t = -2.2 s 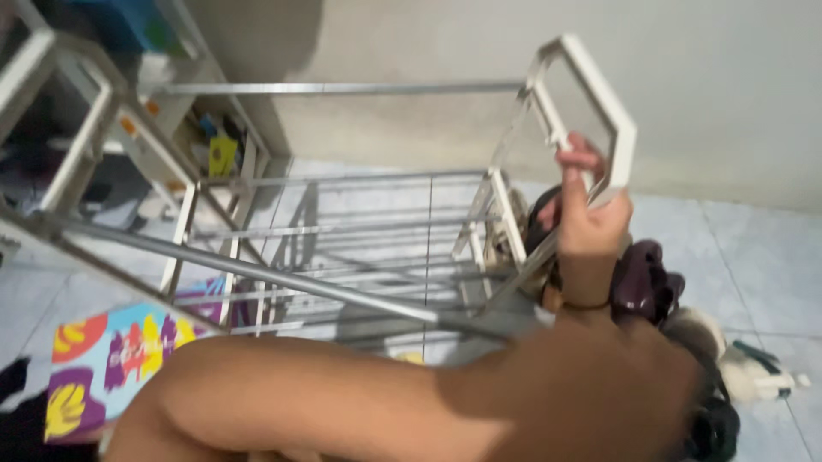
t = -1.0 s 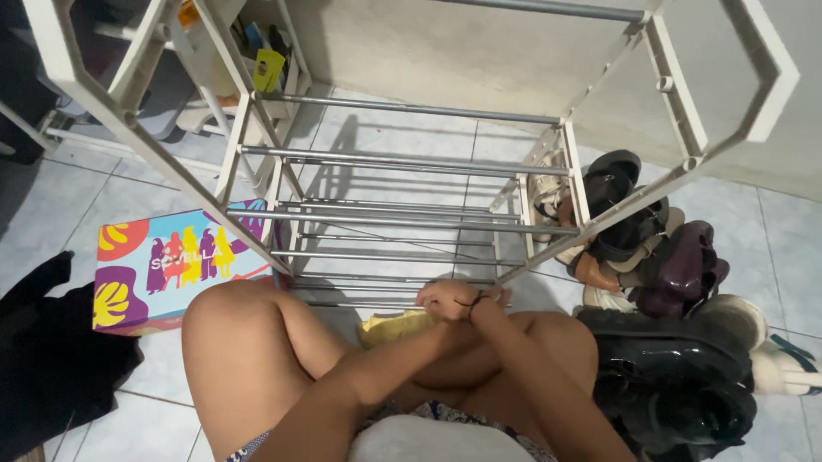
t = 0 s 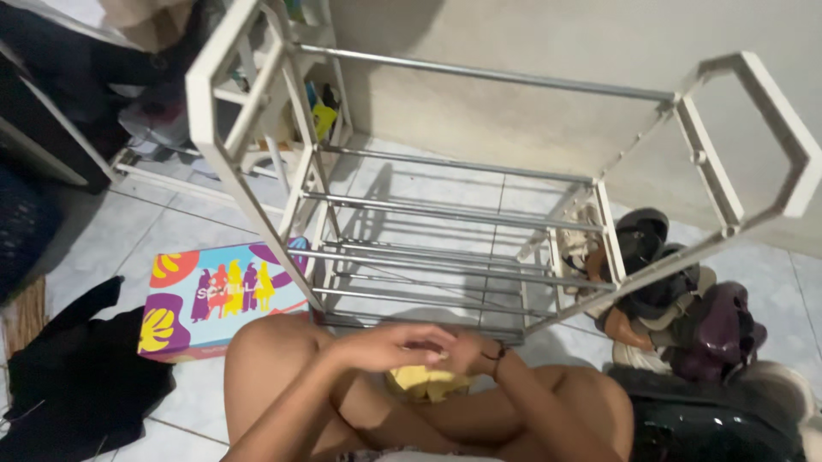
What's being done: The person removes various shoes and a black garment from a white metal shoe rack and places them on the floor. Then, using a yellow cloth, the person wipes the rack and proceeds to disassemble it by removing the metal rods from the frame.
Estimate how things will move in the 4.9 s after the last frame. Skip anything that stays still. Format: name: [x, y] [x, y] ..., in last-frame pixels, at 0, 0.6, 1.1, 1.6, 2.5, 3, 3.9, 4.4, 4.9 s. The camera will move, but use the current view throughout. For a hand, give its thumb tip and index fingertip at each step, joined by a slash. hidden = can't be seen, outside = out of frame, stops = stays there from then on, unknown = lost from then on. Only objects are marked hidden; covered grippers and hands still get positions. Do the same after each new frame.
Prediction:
silver metal rod: [485, 72] [492, 61] [491, 61] [486, 64] [471, 39] [434, 67] [428, 70] [432, 67] [407, 57]
white shoe rack frame: [452, 218] [452, 209] [451, 201] [449, 203] [454, 174] [439, 198] [437, 203] stops
left hand: [437, 360]/[457, 346] [209, 52]/[243, 35] [277, 21]/[293, 16] [293, 43]/[299, 20] [485, 191]/[503, 174] [650, 95]/[665, 72] [656, 91]/[662, 87] [646, 94]/[658, 90] [630, 89]/[640, 89]
right hand: [426, 366]/[421, 343] [302, 43]/[298, 14] [292, 45]/[285, 16] [291, 59]/[300, 49] outside [722, 69]/[688, 57] [705, 69]/[680, 62] [709, 67]/[682, 65] [717, 70]/[687, 66]

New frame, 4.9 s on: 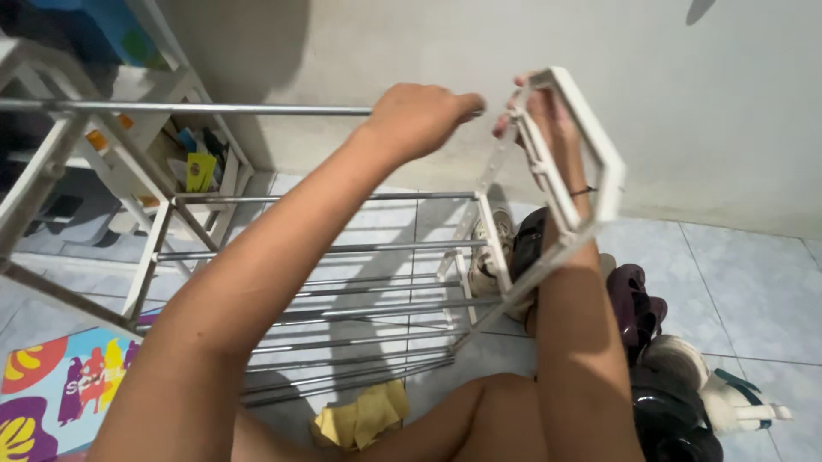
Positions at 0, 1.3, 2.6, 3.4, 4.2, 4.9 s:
silver metal rod: [238, 109] [283, 411] [343, 377] hidden hidden hidden
silver metal rod: [321, 312] [321, 312] [321, 312] [321, 312] [314, 298] [328, 294]
left hand: [463, 116]/[475, 114] outside [388, 453]/[402, 424] [145, 338]/[121, 314] [160, 301]/[154, 275] [169, 307]/[162, 281]
right hand: [535, 91]/[514, 88] [456, 393]/[443, 373] [392, 372]/[388, 369] [214, 345]/[205, 328] [157, 313]/[156, 304] [165, 321]/[163, 302]

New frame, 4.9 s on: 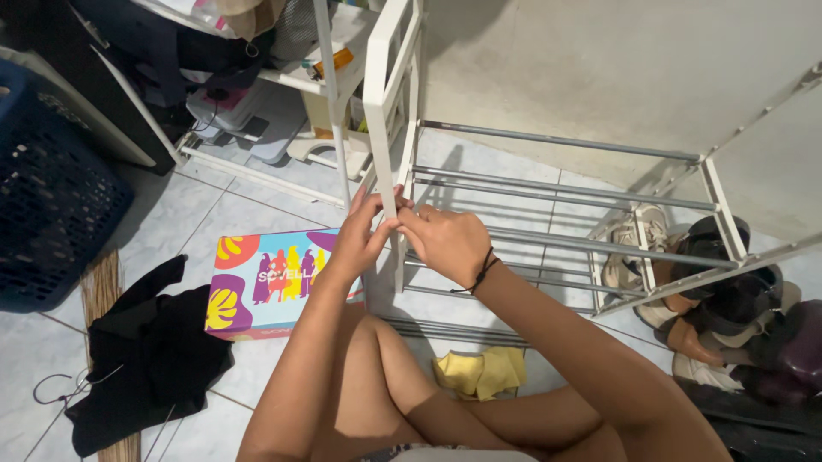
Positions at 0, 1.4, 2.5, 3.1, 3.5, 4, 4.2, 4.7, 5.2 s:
silver metal rod: [565, 241] [571, 249] [494, 245] [480, 256] [489, 243] [469, 259] [452, 302] [473, 338] [477, 356]
white shoe rack frame: [552, 200] [559, 196] [530, 198] [527, 198] [526, 196] [523, 197] [532, 203] stops
left hand: [399, 220]/[398, 196] [384, 212]/[381, 177] [704, 265]/[725, 245] [695, 258]/[679, 269] [703, 266]/[712, 248] [679, 275]/[665, 293] [663, 337]/[660, 346] [615, 361]/[631, 323] [558, 363]/[568, 338]
right hand: [401, 231]/[402, 213] [413, 249]/[421, 239] [800, 233]/[781, 226] [792, 235]/[775, 227] [793, 238]/[775, 227] [798, 239]/[779, 228] [813, 242]/[790, 230] [737, 313]/[737, 309] [586, 367]/[581, 360]

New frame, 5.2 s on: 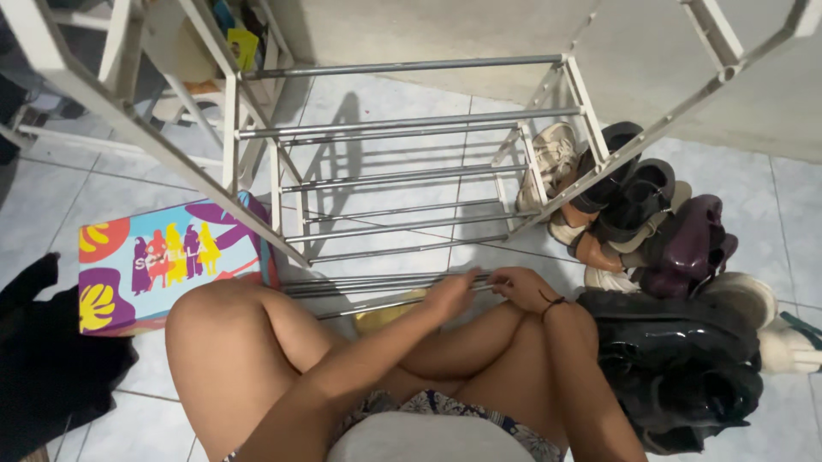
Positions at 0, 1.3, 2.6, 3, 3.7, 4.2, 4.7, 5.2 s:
silver metal rod: [408, 123] [408, 123] [397, 123] [392, 132] [398, 136] [399, 132] [409, 145] [406, 144]
white shoe rack frame: [406, 136] [406, 136] [420, 135] [421, 144] [424, 146] [425, 144] [434, 155] [435, 154]
left hand: [471, 292]/[478, 266] [428, 299]/[431, 285] [264, 129]/[279, 151] [247, 126]/[251, 116] [244, 129]/[252, 119] [243, 132]/[253, 123] [250, 134]/[260, 123] [252, 135]/[262, 124]
right hand: [496, 290]/[492, 285] [485, 289]/[484, 278] [256, 145]/[249, 132] [263, 151]/[229, 128] [256, 156]/[233, 132] [249, 159]/[256, 145] [257, 160]/[263, 151] [256, 161]/[263, 153]

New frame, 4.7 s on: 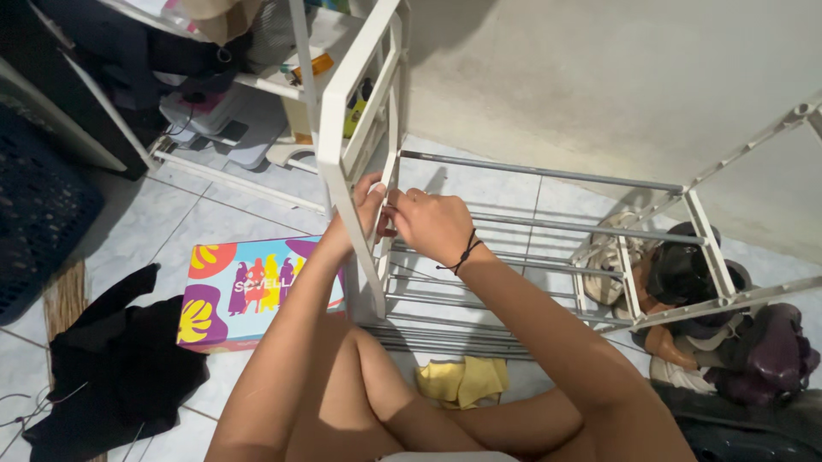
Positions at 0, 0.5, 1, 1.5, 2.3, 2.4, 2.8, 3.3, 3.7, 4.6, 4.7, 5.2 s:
silver metal rod: [546, 225] [546, 224] [551, 227] [521, 219] [473, 217] [469, 214] [461, 212] [420, 183] [468, 280] [501, 362] [491, 357] [467, 342]
white shoe rack frame: [538, 230] [539, 229] [542, 231] [520, 226] [501, 222] [500, 221] [492, 218] [499, 218] [520, 217] [528, 227] stops
left hand: [382, 186]/[387, 176] [382, 186]/[387, 177] [383, 180]/[385, 171] [358, 183]/[369, 179] [668, 261]/[684, 246] [680, 255]/[685, 244] [666, 253]/[670, 245] [622, 248]/[605, 261] [670, 353]/[653, 351] [622, 393]/[631, 374] [580, 380]/[589, 368] [474, 349]/[477, 341]
right hand: [391, 212]/[397, 205] [391, 213]/[397, 206] [391, 219]/[392, 213] [410, 213]/[403, 195] [740, 240]/[717, 236] [718, 216]/[692, 215] [672, 210]/[666, 204] [682, 213]/[677, 206] [721, 209]/[694, 205] [659, 399]/[655, 393] [653, 390]/[650, 382] [561, 361]/[562, 353]

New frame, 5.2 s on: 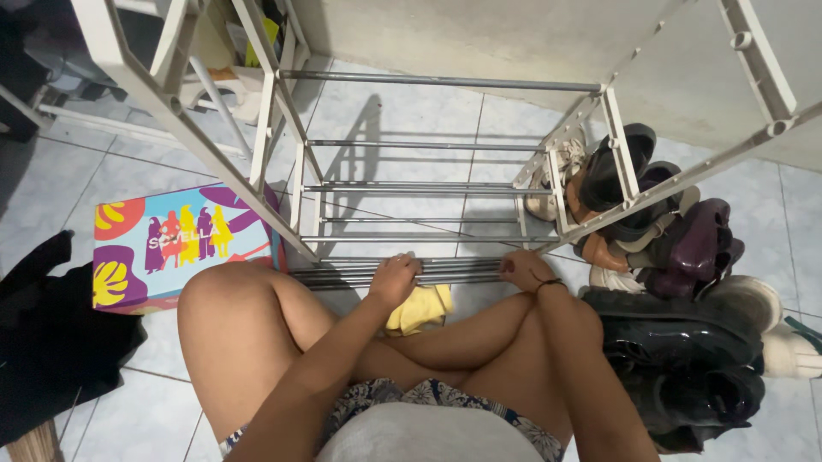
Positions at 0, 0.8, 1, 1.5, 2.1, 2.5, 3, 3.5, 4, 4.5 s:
silver metal rod: [441, 81] [441, 81] [441, 81] [441, 81] [441, 81] [441, 81] [441, 81] [455, 78] [464, 93] [466, 94]
yellow cloth: [419, 308] [407, 311] [403, 315] [407, 315] [459, 297] [524, 344] [495, 336] hidden hidden hidden
left hand: [415, 279]/[418, 270] [414, 286]/[416, 274] [413, 286]/[417, 274] [410, 289]/[417, 274] [415, 287]/[420, 265] [430, 280]/[432, 255] [358, 138]/[353, 106] [274, 36]/[243, 10] [264, 25]/outside [304, 56]/[254, 12]
right hand: [502, 277]/[504, 270] [409, 322]/[413, 291] [417, 310]/[417, 293] [430, 309]/[429, 299] [503, 321]/[504, 303] [553, 378]/[546, 345] [363, 100]/[355, 76] [287, 78]/[283, 57] [303, 88]/[303, 71] [297, 86]/[295, 68]

